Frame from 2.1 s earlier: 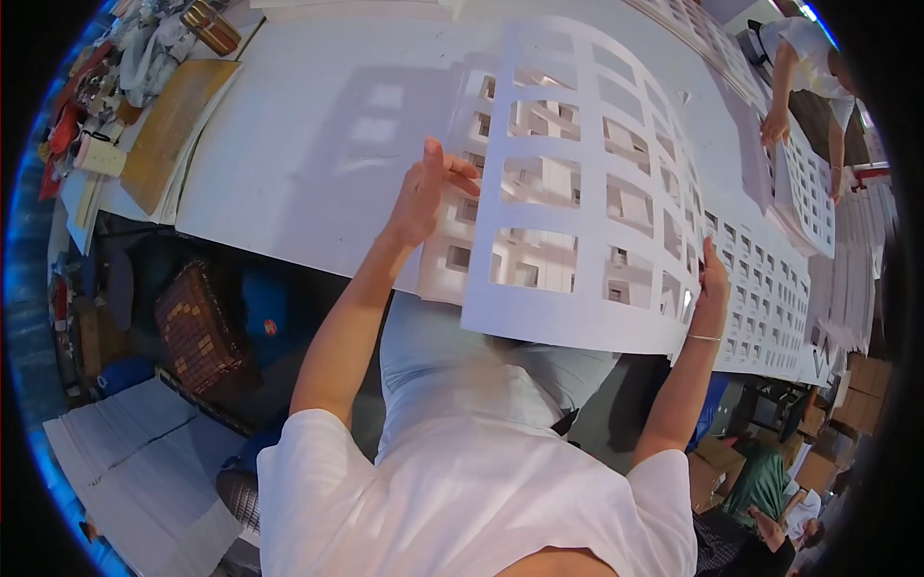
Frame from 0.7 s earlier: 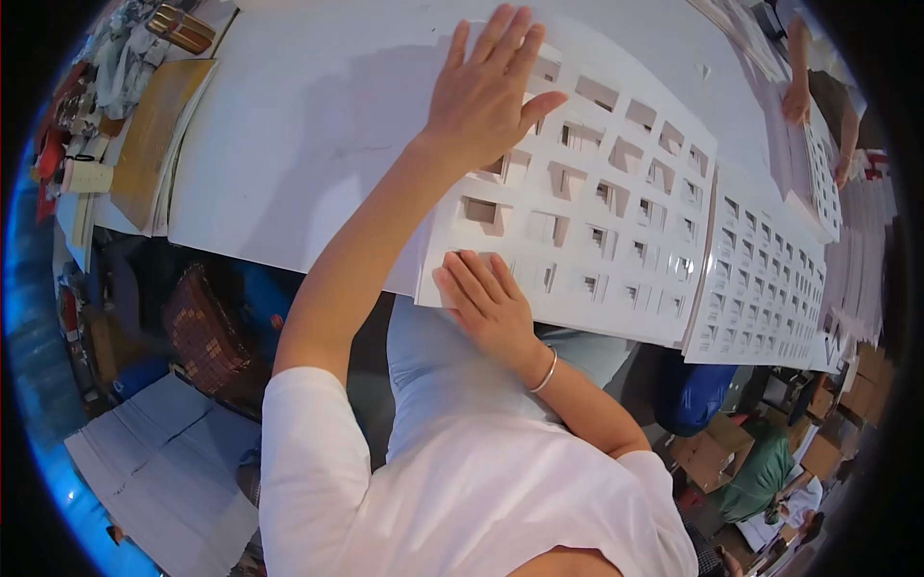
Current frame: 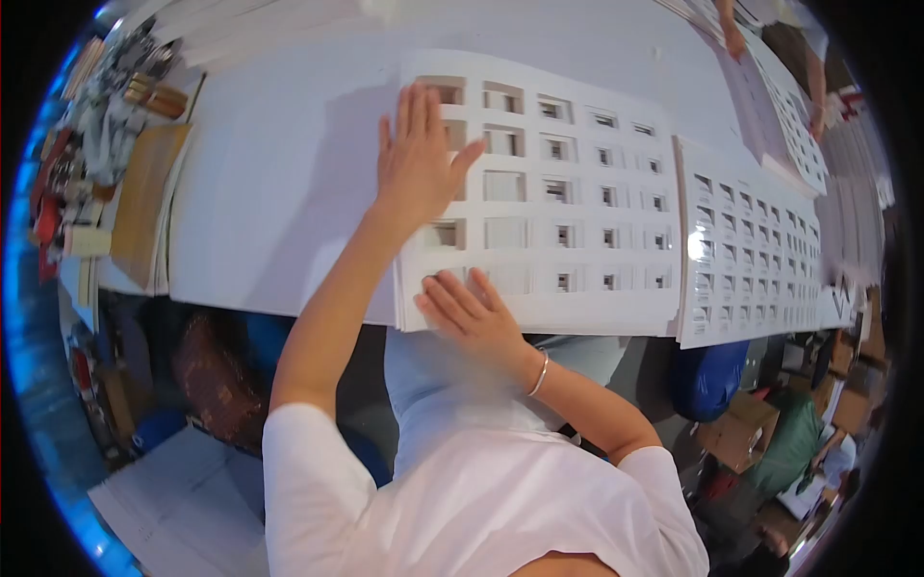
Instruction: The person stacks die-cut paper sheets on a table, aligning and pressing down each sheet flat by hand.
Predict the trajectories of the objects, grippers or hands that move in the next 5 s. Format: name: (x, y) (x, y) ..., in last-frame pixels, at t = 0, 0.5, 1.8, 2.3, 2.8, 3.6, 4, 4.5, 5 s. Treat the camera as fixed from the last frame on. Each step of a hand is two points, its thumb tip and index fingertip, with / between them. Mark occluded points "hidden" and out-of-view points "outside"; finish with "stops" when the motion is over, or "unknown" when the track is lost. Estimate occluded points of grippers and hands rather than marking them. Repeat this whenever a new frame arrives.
white die-cut paper sheet: (755, 260) (755, 260) (665, 204) (597, 180) (620, 180) (569, 193) (563, 194) stops
left hand: (474, 145)/(427, 94) (468, 194)/(429, 141) (468, 198)/(430, 143) (475, 208)/(471, 186) (564, 177)/(558, 184) (410, 173)/(410, 183) (412, 176)/(406, 179) (467, 137)/(435, 93) (465, 204)/(426, 152)
right hand: (446, 328)/(424, 294) (634, 263)/(650, 246) (806, 229)/(801, 251) (720, 184)/(726, 194) (731, 186)/(736, 194) (677, 218)/(691, 216) (444, 349)/(431, 292) (430, 339)/(415, 285) (466, 332)/(468, 290)

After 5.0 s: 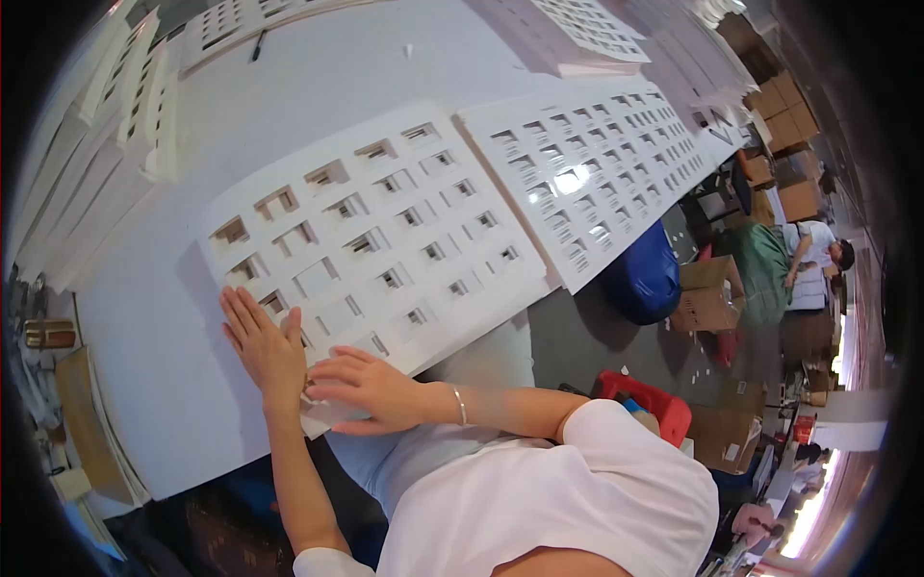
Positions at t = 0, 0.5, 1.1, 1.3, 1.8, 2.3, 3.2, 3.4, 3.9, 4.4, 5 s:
white die-cut paper sheet: (603, 170) (603, 170) (580, 146) (618, 113) (447, 207) (452, 220) (365, 239) (350, 255) (345, 265) stops
right hand: (346, 412)/(321, 381) (525, 219)/(537, 199) (614, 145)/(616, 151) (749, 79)/(725, 82) (547, 129)/(555, 138) (556, 129)/(566, 130) (471, 194)/(480, 168) (373, 332)/(348, 301) (334, 427)/(290, 409) (331, 421)/(292, 409) (608, 554)/(602, 513)

